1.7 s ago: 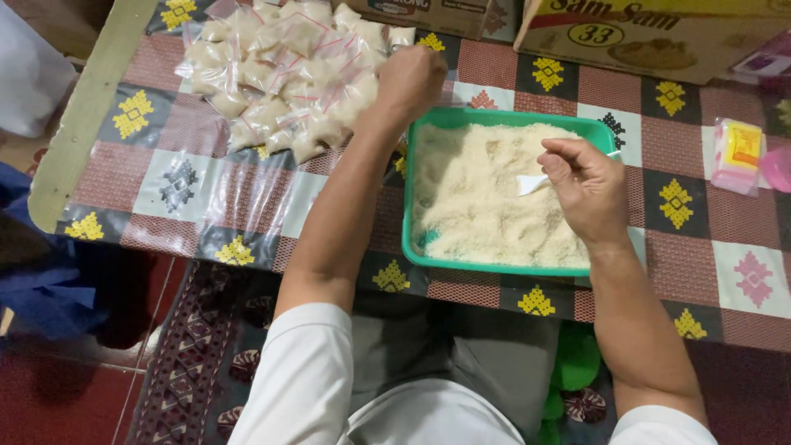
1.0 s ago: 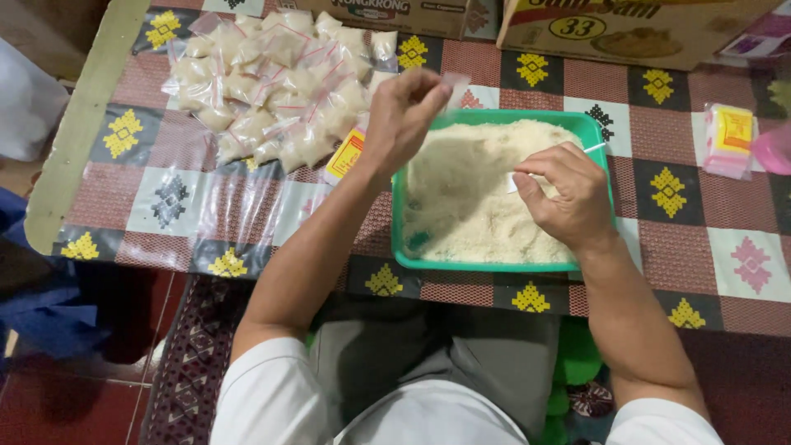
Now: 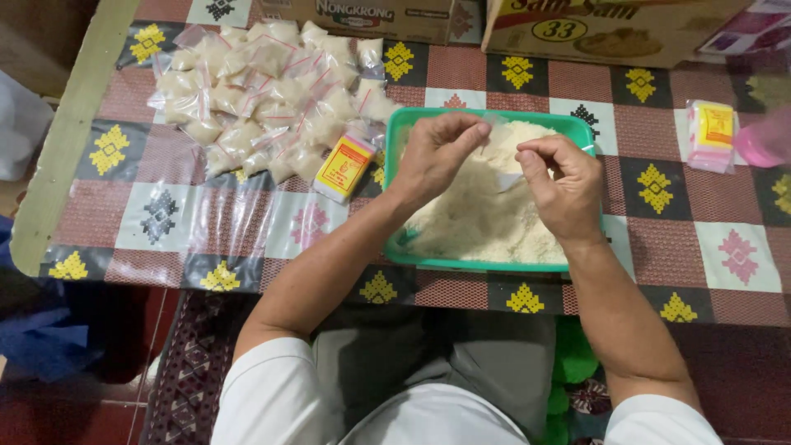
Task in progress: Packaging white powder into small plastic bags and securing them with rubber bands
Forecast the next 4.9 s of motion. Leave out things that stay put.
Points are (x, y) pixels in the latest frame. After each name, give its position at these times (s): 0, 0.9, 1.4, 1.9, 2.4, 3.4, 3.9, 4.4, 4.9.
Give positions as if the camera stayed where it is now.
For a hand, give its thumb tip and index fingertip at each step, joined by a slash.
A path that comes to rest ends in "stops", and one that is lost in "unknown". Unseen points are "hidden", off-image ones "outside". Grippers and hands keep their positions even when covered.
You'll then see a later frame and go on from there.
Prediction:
small clear zip bag: (489, 132) (498, 157) (495, 159) (495, 161) (495, 164) (494, 171) (486, 167) (486, 173) (481, 177)
left hand: (490, 128)/(493, 129) (493, 149)/(494, 151) (496, 150)/(492, 166) (497, 159)/(496, 169) (494, 169)/(494, 162) (484, 167)/(478, 174) (476, 161)/(475, 169) (500, 199)/(495, 135) (497, 199)/(496, 164)
right hand: (524, 146)/(520, 145) (514, 159)/(508, 158) (495, 161)/(493, 164) (492, 169)/(493, 164) (489, 170)/(493, 163) (504, 163)/(503, 169) (499, 173)/(481, 174) (493, 178)/(491, 180) (487, 192)/(485, 181)

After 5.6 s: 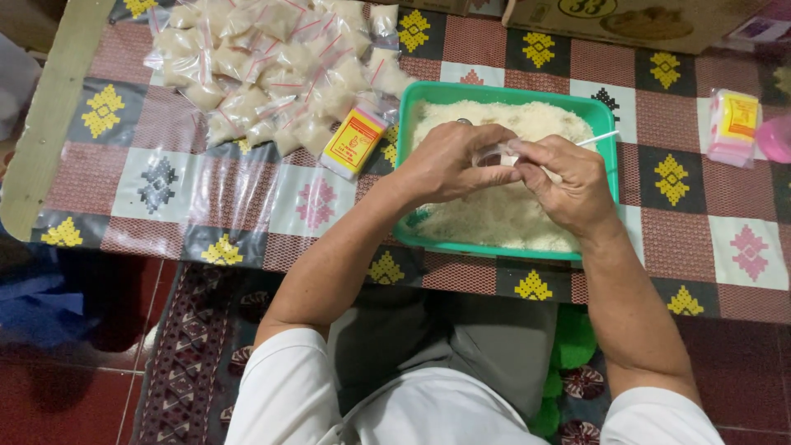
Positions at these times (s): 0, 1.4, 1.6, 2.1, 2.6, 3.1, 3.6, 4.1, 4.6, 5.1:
white plastic spoon: (564, 150) (564, 149) (562, 151) (563, 151) (563, 151) (564, 150) (551, 157) (551, 149) (557, 146) (599, 127)
small clear zip bag: (501, 155) (501, 160) (501, 157) (505, 169) (506, 166) (499, 160) (495, 149) (486, 133) (486, 142) (488, 145)
left hand: (520, 177)/(518, 145) (518, 184)/(518, 148) (513, 178)/(517, 141) (514, 170)/(524, 156) (508, 154)/(511, 150) (511, 177)/(516, 147) (508, 167)/(511, 132) (499, 150)/(496, 117) (499, 158)/(497, 130) (497, 160)/(493, 131)
right hand: (518, 166)/(511, 150) (505, 177)/(505, 167) (507, 172)/(505, 155) (514, 174)/(508, 174) (511, 178)/(511, 180) (518, 169)/(512, 169) (555, 147)/(554, 131) (583, 128)/(580, 127) (566, 136)/(554, 142) (626, 108)/(617, 118)

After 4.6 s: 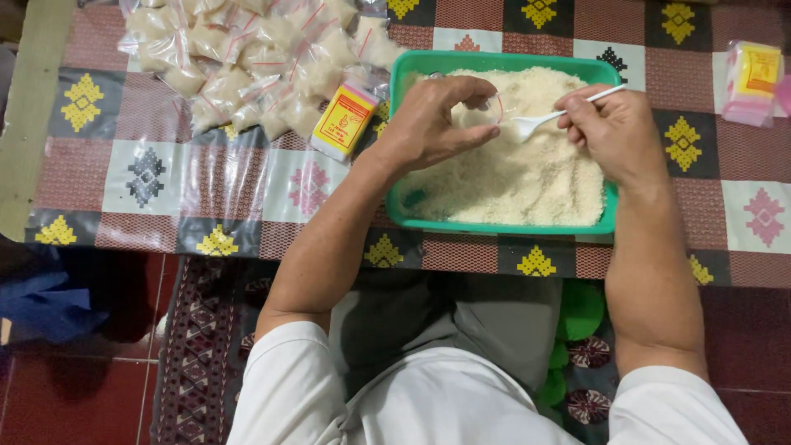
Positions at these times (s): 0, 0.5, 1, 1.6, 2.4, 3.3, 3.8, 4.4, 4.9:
white plastic spoon: (559, 114) (604, 91) (556, 108) (541, 109) (567, 97) (582, 92) (574, 100) (602, 94) (592, 107)
left hand: (497, 130)/(493, 99) (494, 132)/(489, 101) (506, 143)/(495, 109) (497, 137)/(492, 88) (495, 124)/(488, 89) (503, 132)/(493, 98) (501, 137)/(493, 105) (496, 131)/(488, 97) (499, 140)/(492, 110)
right hand: (569, 102)/(556, 109) (634, 68)/(624, 80) (562, 97)/(557, 103) (549, 106)/(542, 102) (589, 83)/(576, 89) (600, 74)/(591, 80) (589, 86)/(579, 94) (631, 76)/(613, 86) (607, 91)/(591, 100)

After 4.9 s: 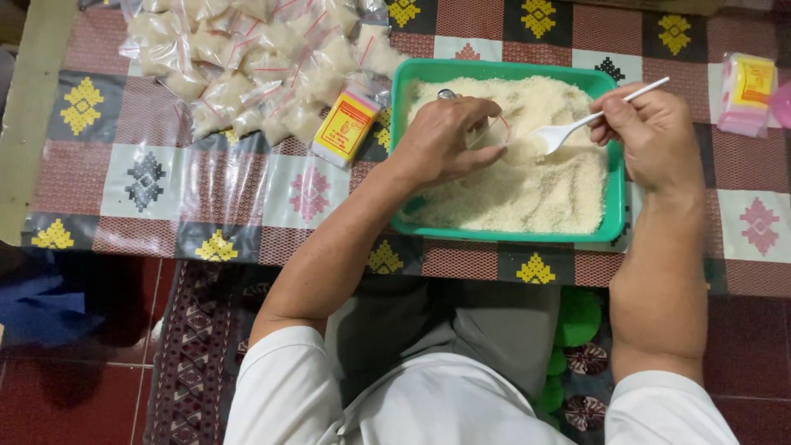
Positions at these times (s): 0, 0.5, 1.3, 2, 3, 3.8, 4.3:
white plastic spoon: (593, 117) (588, 111) (610, 104) (572, 121) (587, 111) (581, 117) (582, 115)
small clear zip bag: (491, 132) (490, 136) (491, 119) (485, 110) (520, 132) (521, 138) (524, 139)
left hand: (501, 150)/(494, 120) (507, 152)/(501, 120) (500, 136)/(498, 96) (499, 124)/(496, 88) (514, 133)/(511, 135) (516, 131)/(518, 119) (520, 126)/(524, 124)
right hand: (608, 102)/(592, 111) (602, 96)/(587, 106) (638, 84)/(622, 87) (644, 84)/(629, 97) (531, 134)/(534, 131) (539, 131)/(544, 122) (531, 131)/(537, 130)

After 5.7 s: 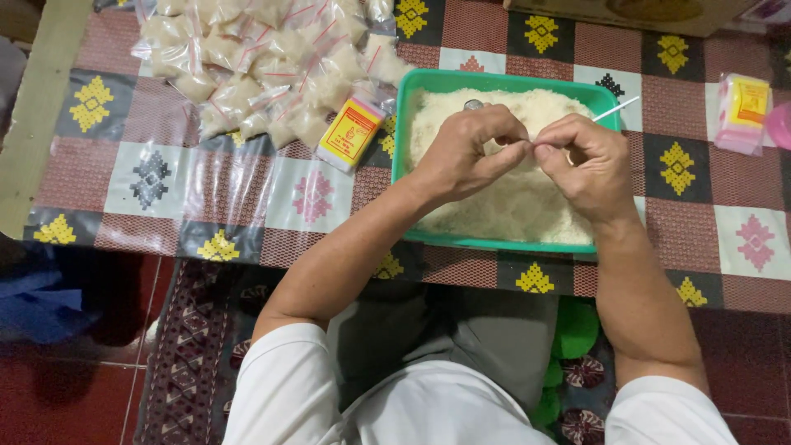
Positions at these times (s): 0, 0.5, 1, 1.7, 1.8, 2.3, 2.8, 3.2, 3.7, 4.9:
small clear zip bag: (526, 152) (530, 155) (520, 157) (262, 22) hidden hidden hidden hidden hidden hidden
pack of plastic bags with yellow label: (350, 133) (350, 133) (350, 133) (350, 133) (350, 133) (355, 147) (354, 110) (345, 115) (332, 122) (332, 122)
small clear zip bag: hidden hidden hidden hidden hidden hidden hidden hidden (391, 33) (523, 117)
left hand: (527, 142)/(528, 141) (523, 140)/(525, 136) (523, 140)/(526, 142) (306, 40)/(272, 26) (341, 49)/(334, 41) (383, 113)/(379, 102) (356, 65)/(358, 59) (356, 80)/(376, 67) (390, 48)/(386, 52) (507, 131)/(508, 131)
right hand: (535, 144)/(535, 145) (543, 140)/(545, 145) (530, 143)/(526, 149) (549, 128)/(546, 117) (551, 127)/(548, 119) (562, 126)/(555, 121) (550, 134)/(544, 127) (527, 141)/(519, 130) (547, 132)/(540, 124) (559, 124)/(564, 129)

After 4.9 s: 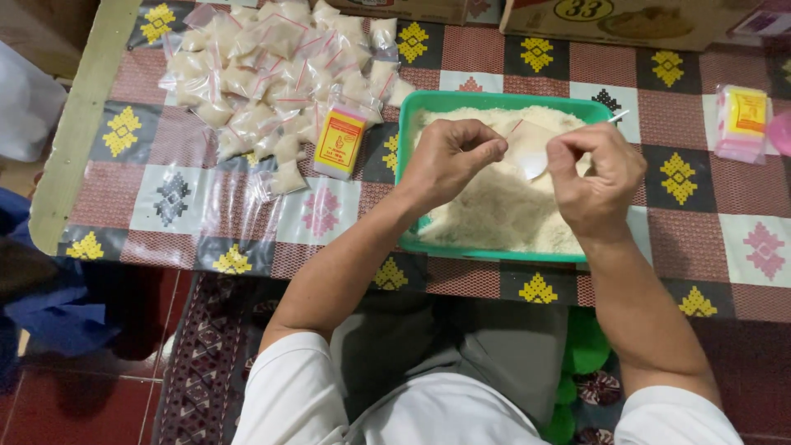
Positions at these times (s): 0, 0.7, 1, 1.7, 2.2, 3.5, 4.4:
small clear zip bag: (517, 133) (518, 145) (514, 148) (510, 154) (505, 160) (502, 167) (496, 169)
left hand: (502, 147)/(503, 147) (506, 156)/(509, 163) (505, 154)/(503, 157) (501, 155)/(494, 160) (497, 156)/(491, 162) (504, 193)/(514, 152) (509, 192)/(509, 156)
right hand: (550, 139)/(556, 143) (527, 144)/(526, 156) (519, 147)/(521, 159) (515, 155)/(519, 166) (523, 162)/(504, 168) (511, 175)/(512, 175) (509, 180)/(506, 177)

